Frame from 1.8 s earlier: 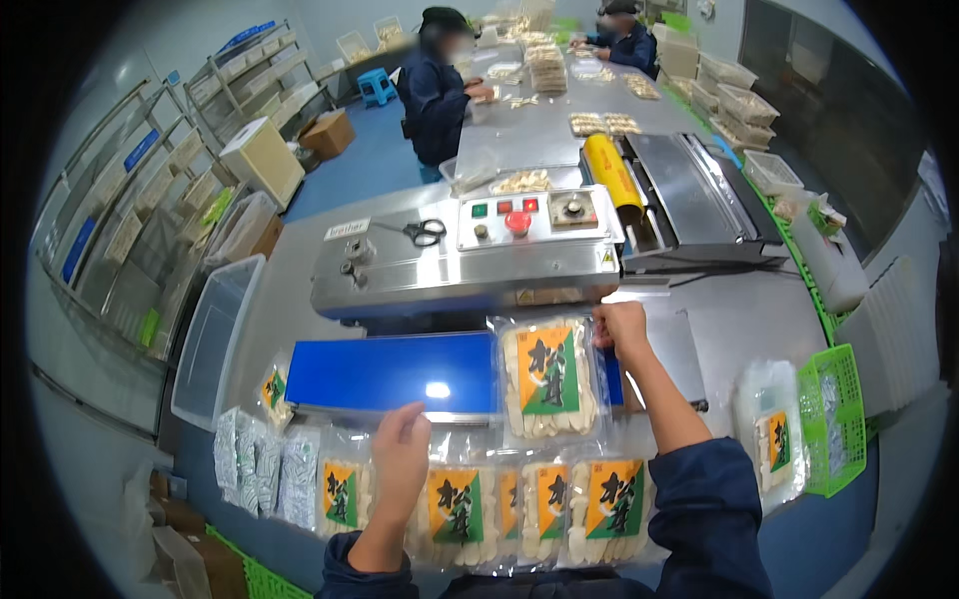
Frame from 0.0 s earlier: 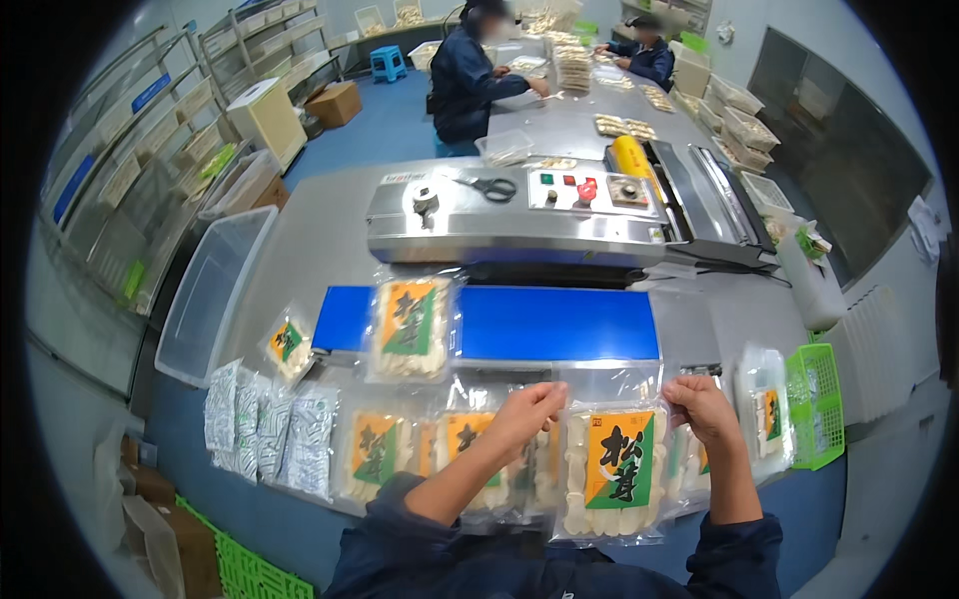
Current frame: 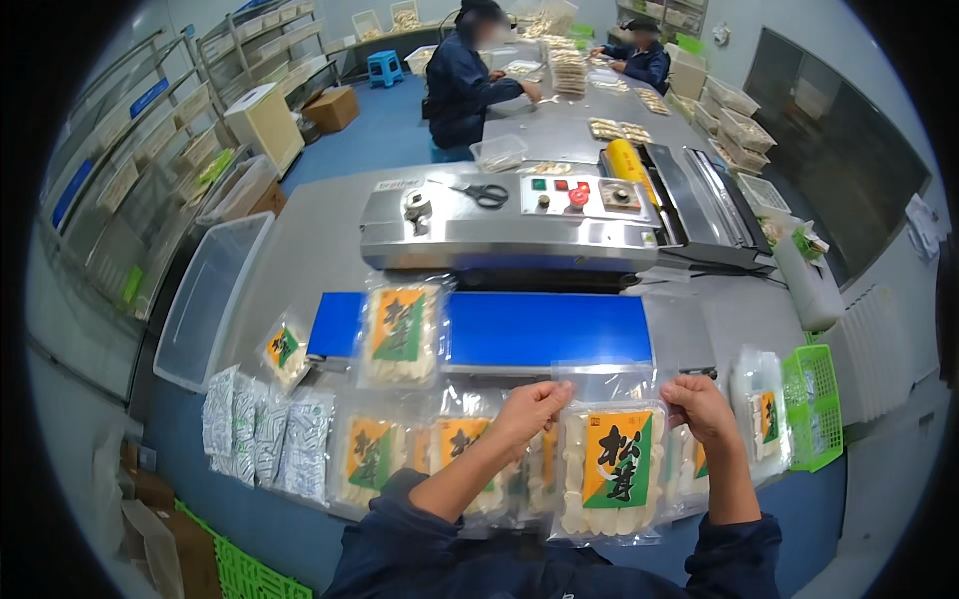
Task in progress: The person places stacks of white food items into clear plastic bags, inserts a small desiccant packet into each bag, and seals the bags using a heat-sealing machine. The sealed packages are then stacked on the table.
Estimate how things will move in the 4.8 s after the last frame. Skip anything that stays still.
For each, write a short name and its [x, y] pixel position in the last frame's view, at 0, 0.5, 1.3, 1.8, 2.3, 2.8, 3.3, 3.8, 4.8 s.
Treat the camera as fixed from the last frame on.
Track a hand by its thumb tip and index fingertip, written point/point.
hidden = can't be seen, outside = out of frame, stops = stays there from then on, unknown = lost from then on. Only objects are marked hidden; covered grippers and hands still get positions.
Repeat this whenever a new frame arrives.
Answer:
clear bag of white slices with orange-green label: [613, 464] [692, 360] [638, 337] [596, 336] [329, 312] stops
clear bag of white slices with orange-green label: [545, 458] [545, 458] [545, 458] [545, 458] [545, 458] [657, 454] [677, 363] [659, 337] [412, 300]
left hand: [569, 389]/[570, 406] [639, 305]/[641, 314] [586, 285]/[589, 289] [530, 396]/[530, 386] [594, 478]/[597, 450] [633, 386]/[633, 394] [637, 300]/[639, 308] [606, 283]/[608, 289] [604, 475]/[611, 454]
right hand: [667, 386]/[664, 399] [722, 319]/[722, 329] [668, 291]/[666, 297] [631, 284]/[635, 292] [674, 402]/[678, 407] [706, 374]/[706, 384] [720, 309]/[719, 319] [687, 289]/[686, 297] [726, 352]/[724, 355]

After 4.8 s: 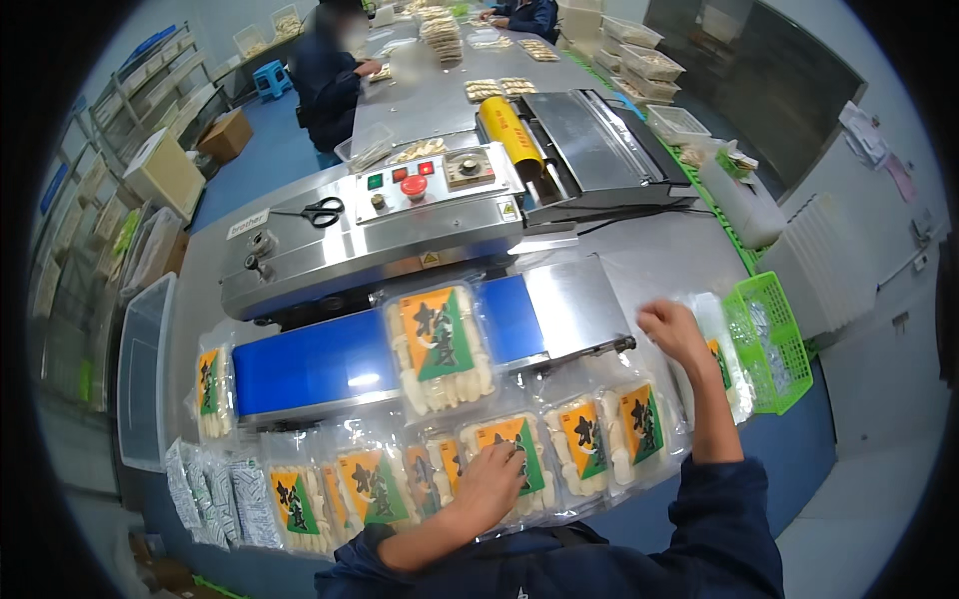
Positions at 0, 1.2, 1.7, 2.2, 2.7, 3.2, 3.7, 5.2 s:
clear bag of white slices with orange-green label: [640, 427] [602, 333] [568, 293] [515, 303] [359, 378] stops
clear bag of white slices with orange-green label: [506, 463] [506, 463] [506, 463] [506, 463] [506, 463] [512, 467] [586, 415] [490, 329]
left hand: [522, 480]/[523, 458] [520, 287]/[522, 295] [493, 263]/[494, 268] [422, 291]/[425, 291] [486, 492]/[477, 460] [483, 488]/[472, 453] [525, 346]/[534, 354] [417, 379]/[413, 365]
right hand: [641, 316]/[642, 317] [627, 268]/[627, 281] [595, 252]/[598, 261] [540, 254]/[543, 263] [532, 302]/[531, 299] [543, 393]/[552, 397] [630, 328]/[629, 336] [527, 258]/[528, 267]

